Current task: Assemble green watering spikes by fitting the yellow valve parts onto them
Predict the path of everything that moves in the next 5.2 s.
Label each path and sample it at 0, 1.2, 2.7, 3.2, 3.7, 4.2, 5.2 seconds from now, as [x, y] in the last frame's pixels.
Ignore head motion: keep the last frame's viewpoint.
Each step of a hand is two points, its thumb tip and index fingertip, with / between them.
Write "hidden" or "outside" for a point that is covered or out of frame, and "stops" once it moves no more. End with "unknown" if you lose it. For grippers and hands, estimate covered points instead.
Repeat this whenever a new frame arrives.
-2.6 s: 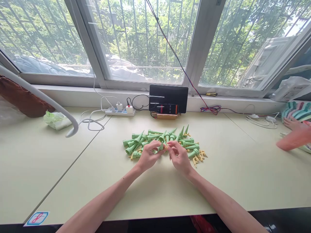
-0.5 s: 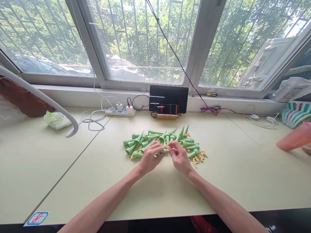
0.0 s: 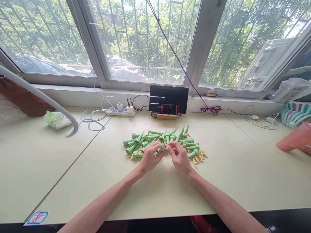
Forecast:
green watering spike: [161, 150] [162, 145] [165, 157] [195, 142] [194, 133] [192, 132] [191, 130]
yellow valve part: [167, 148] [166, 148] hidden hidden hidden [190, 136] [190, 136]
left hand: [167, 150]/[166, 151] [163, 148]/[166, 138] [167, 157]/[169, 158] [168, 156]/[171, 154] [169, 159]/[172, 160] [170, 160]/[172, 162] [172, 162]/[172, 164]
right hand: [169, 147]/[168, 147] [167, 151]/[167, 149] [168, 150]/[166, 151] [192, 135]/[189, 138] [197, 126]/[197, 131] [193, 127]/[193, 131] [195, 131]/[195, 136]

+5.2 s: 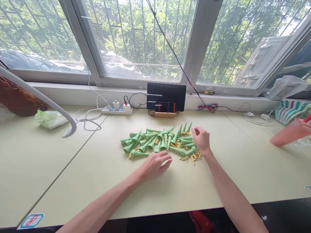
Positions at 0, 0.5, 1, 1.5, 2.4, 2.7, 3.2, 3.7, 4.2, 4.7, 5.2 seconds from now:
green watering spike: [170, 131] [170, 131] [170, 130] [169, 130] [169, 127] [166, 130] [162, 137] [160, 139] [160, 139] [160, 139] [156, 138]
left hand: [170, 160]/[170, 162] [171, 161]/[168, 166] [171, 161]/[167, 167] [170, 162]/[167, 167] [170, 161]/[166, 168] [169, 158]/[167, 164] [159, 144]/[159, 144] [160, 143]/[158, 140] [157, 142]/[158, 140] [161, 143]/[159, 140] [156, 140]/[156, 138]
right hand: [193, 129]/[193, 133] [172, 135]/[169, 135] [171, 130]/[167, 130] [172, 132]/[168, 133] [174, 130]/[169, 130] [171, 138]/[164, 133] [168, 144]/[162, 138] [164, 148]/[158, 142] [161, 149]/[159, 140] [161, 150]/[158, 141] [171, 139]/[169, 135]

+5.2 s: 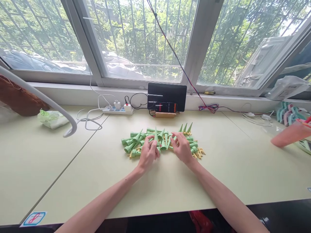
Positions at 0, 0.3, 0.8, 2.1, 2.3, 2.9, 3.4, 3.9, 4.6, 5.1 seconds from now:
left hand: [157, 140]/[156, 138] [157, 140]/[157, 138] [158, 141]/[157, 139] [159, 142]/[159, 139] [159, 142]/[159, 139] [159, 142]/[159, 140] [159, 142]/[159, 139] [160, 142]/[161, 142] stops
right hand: [172, 139]/[170, 135] [173, 139]/[170, 136] [170, 143]/[166, 138] [168, 143]/[168, 145] [168, 143]/[168, 146] [168, 144]/[168, 145] [170, 140]/[170, 144] [171, 140]/[170, 144] [169, 142]/[167, 145] [169, 143]/[166, 147]

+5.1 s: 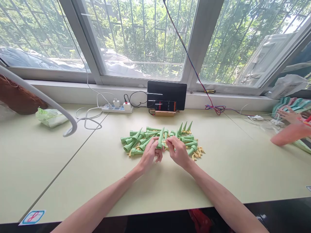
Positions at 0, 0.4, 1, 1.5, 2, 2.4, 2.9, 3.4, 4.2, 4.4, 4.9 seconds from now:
left hand: [159, 141]/[162, 141] [159, 141]/[162, 141] [160, 141]/[162, 141] [160, 141]/[161, 141] [161, 143]/[162, 141] [163, 146]/[164, 141] [165, 147]/[165, 141] [165, 145]/[165, 140] [161, 141]/[162, 140] [162, 142]/[162, 140] [163, 144]/[163, 138]
right hand: [169, 142]/[166, 146] [169, 142]/[166, 146] [169, 142]/[166, 146] [168, 142]/[166, 144] [169, 142]/[166, 142] [170, 141]/[167, 141] [171, 140]/[168, 139] [171, 140]/[169, 139] [167, 143]/[163, 140] stops

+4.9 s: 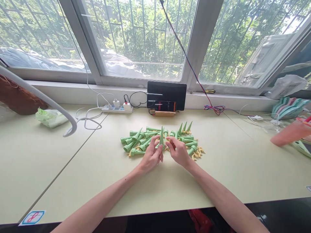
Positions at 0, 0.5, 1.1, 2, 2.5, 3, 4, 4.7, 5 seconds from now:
right hand: [167, 143]/[165, 140] [168, 142]/[167, 147] [168, 142]/[169, 149] [167, 143]/[167, 149] [167, 143]/[166, 150] [166, 143]/[166, 148] [166, 144]/[164, 145] stops

